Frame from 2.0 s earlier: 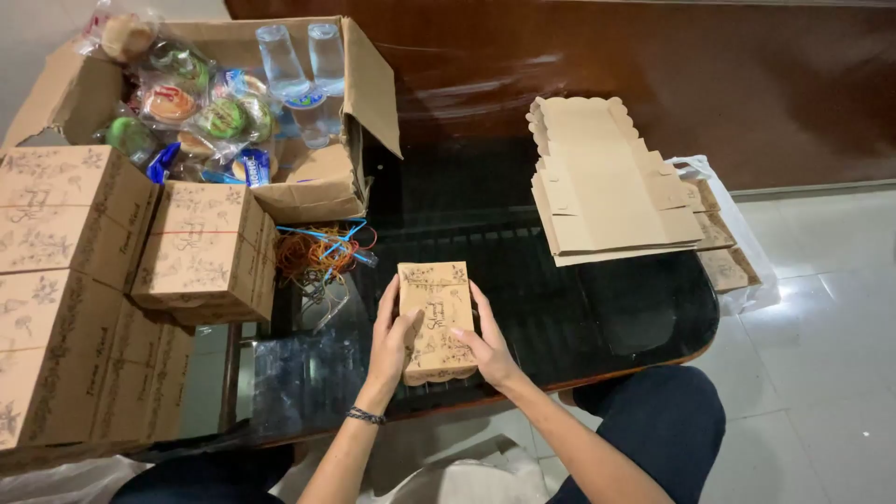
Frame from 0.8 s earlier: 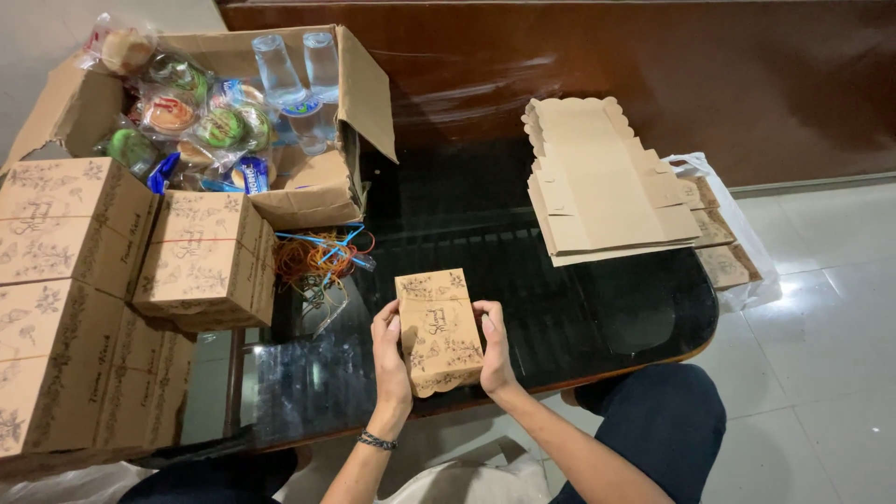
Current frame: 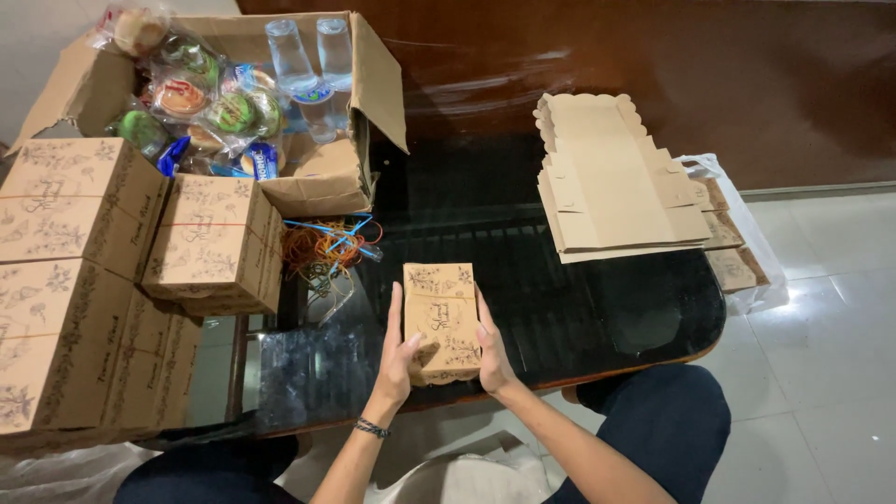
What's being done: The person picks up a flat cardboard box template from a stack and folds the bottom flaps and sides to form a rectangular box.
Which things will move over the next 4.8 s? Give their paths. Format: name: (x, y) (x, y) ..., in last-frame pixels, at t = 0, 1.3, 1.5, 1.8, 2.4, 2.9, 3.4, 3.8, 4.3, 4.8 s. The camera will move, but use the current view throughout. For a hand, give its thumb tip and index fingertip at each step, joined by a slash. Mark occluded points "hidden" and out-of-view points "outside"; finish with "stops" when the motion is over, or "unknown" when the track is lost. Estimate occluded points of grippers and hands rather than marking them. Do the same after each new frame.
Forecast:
printed cardboard snack box: (441, 321) (443, 321) (445, 322) (440, 319) (441, 316) (442, 317) (441, 317) (444, 328) (435, 331) (407, 346)
left hand: (424, 336)/(402, 283) (417, 336)/(405, 329) (409, 333)/(401, 355) (416, 290)/(397, 286) (424, 282)/(414, 276) (405, 302)/(393, 279) (415, 335)/(407, 303) (420, 337)/(410, 322) (366, 353)/(374, 344) (401, 379)/(363, 382)
right hand: (463, 327)/(458, 279) (483, 329)/(482, 331) (476, 324)/(486, 335) (461, 315)/(470, 295) (461, 315)/(466, 292) (469, 329)/(470, 292) (472, 335)/(472, 299) (476, 320)/(473, 314) (464, 328)/(462, 314) (434, 359)/(445, 324)

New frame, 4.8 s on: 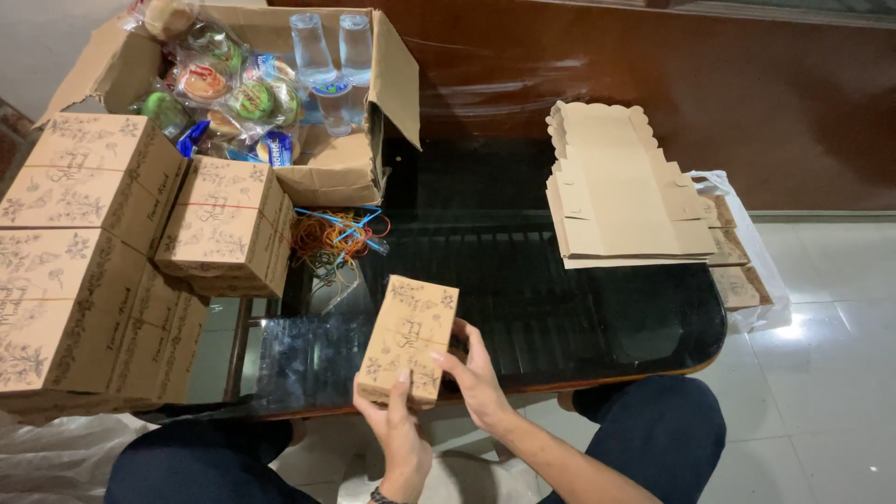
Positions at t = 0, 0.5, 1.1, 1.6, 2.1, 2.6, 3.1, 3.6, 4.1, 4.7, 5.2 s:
printed cardboard snack box: (409, 340) (307, 297) (184, 183) (180, 183) (185, 192) stops
left hand: (401, 371)/(362, 373) (298, 346)/(258, 329) (177, 205)/(144, 238) (157, 198)/(114, 271) (162, 224)/(130, 270) (222, 266)/(174, 290) (382, 349)/(370, 311) (393, 359)/(375, 318) stops
right hand: (434, 354)/(447, 321) (458, 332)/(449, 319) (460, 330)/(452, 321) (457, 332)/(450, 324) (455, 332)/(449, 325) (460, 324)/(452, 321) (558, 271)/(578, 252) (558, 252)/(591, 240) (569, 247)/(587, 243) (564, 249)/(592, 240) (576, 244)/(589, 242)

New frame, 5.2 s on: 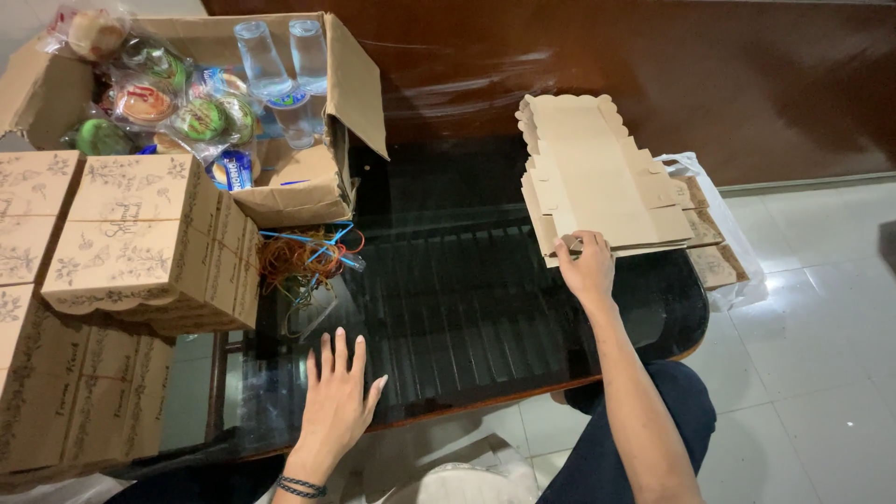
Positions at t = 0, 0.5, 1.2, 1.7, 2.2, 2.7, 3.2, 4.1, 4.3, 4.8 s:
scalloped cardboard box template: (595, 174) (596, 172) (607, 158) (601, 162) (613, 155) (590, 151) (588, 170) (542, 188) (546, 191) (504, 184)
left hand: (383, 378)/(359, 339) (383, 378)/(359, 339) (384, 378)/(360, 338) (383, 378)/(359, 338) (384, 378)/(358, 338) (385, 378)/(359, 338) (385, 379)/(360, 339) (450, 320)/(441, 270) (510, 252)/(515, 223) (442, 216)/(443, 206)
right hand: (558, 242)/(571, 238) (585, 237)/(588, 235) (637, 213)/(618, 221) (626, 213)/(619, 212) (650, 212)/(649, 187) (551, 245)/(579, 204) (557, 243)/(577, 210) (531, 266)/(539, 241) (531, 270)/(533, 243) (548, 259)/(548, 247)

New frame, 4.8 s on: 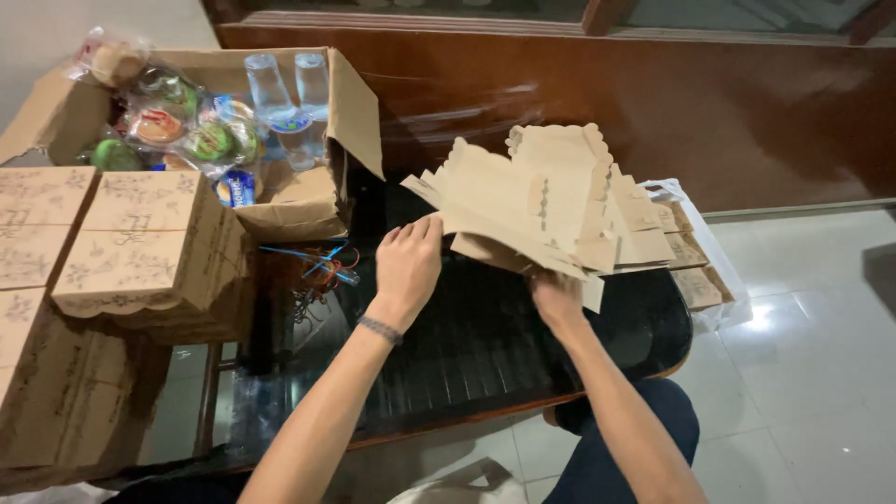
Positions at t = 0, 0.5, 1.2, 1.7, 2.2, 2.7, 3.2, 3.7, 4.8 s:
scalloped cardboard box template: (493, 204) (440, 294) (432, 314) (438, 315) (431, 298) (424, 278) stops
scalloped cardboard box template: (560, 203) (567, 197) (574, 192) (580, 197) stops
left hand: (433, 234)/(435, 224) (372, 367)/(378, 349) (389, 403)/(394, 398) (395, 405)/(400, 399) (383, 388)/(384, 381) (376, 375)/(329, 344) (356, 375)/(321, 354) (403, 384)/(372, 342) (424, 387)/(397, 331)
right hand: (537, 278)/(537, 266) (601, 258)/(591, 251) (620, 253)/(618, 248) (571, 288)/(586, 267) (505, 360)/(514, 356) (501, 330)/(502, 325) (505, 333)/(505, 320) (496, 340)/(498, 328) (461, 367)/(475, 323)

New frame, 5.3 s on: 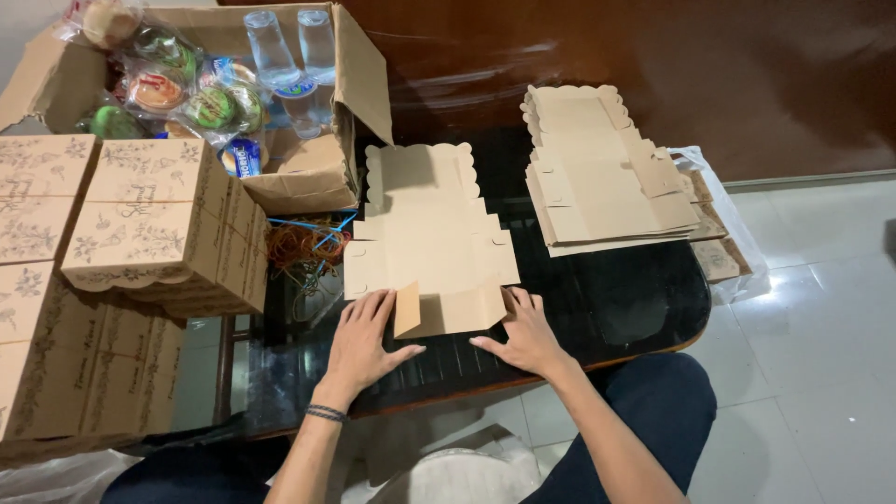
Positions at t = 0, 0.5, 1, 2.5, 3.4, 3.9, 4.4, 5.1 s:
scalloped cardboard box template: (430, 244) (428, 242) (430, 246) (432, 257) (431, 258) (431, 257) (434, 257) (439, 312)
left hand: (419, 350)/(393, 293) (415, 350)/(393, 301) (395, 335)/(400, 321) (408, 338)/(371, 298) (407, 348)/(397, 308) (399, 342)/(399, 273) (402, 345)/(401, 277) (412, 383)/(407, 358)
right hand: (472, 341)/(485, 297) (472, 334)/(475, 296) (483, 335)/(476, 320) (476, 332)/(506, 277) (473, 334)/(478, 294) (472, 342)/(473, 268) (474, 341)/(471, 274) (485, 349)/(486, 352)

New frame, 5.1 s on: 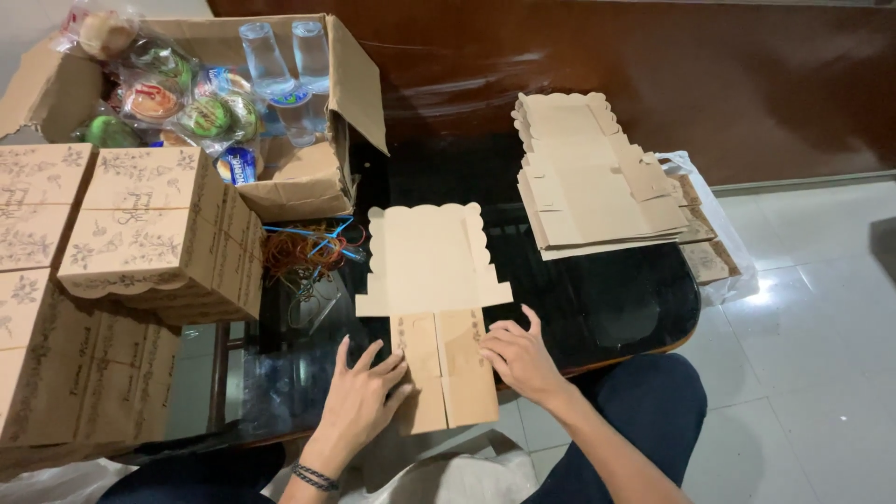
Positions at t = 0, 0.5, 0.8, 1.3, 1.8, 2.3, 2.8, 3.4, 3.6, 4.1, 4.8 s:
scalloped cardboard box template: (435, 315) (436, 316) (436, 315) (438, 315) (436, 315) (436, 314) (435, 313) (434, 334) (435, 354) stops
left hand: (409, 386)/(404, 361) (405, 355)/(403, 358) (405, 357)/(344, 315) (406, 354)/(375, 311) (409, 358)/(392, 309) (408, 360)/(394, 290) (398, 353)/(397, 283) (409, 377)/(394, 326) (402, 359)/(400, 359) (403, 341)/(372, 311) (404, 342)/(383, 305)
right hand: (481, 351)/(482, 355) (474, 341)/(481, 343) (470, 338)/(526, 295) (471, 338)/(495, 295) (468, 339)/(476, 303) (468, 346)/(469, 286) (466, 349)/(468, 276) (468, 355)/(472, 321) (471, 341)/(472, 339) (464, 333)/(490, 293) (461, 333)/(475, 295)

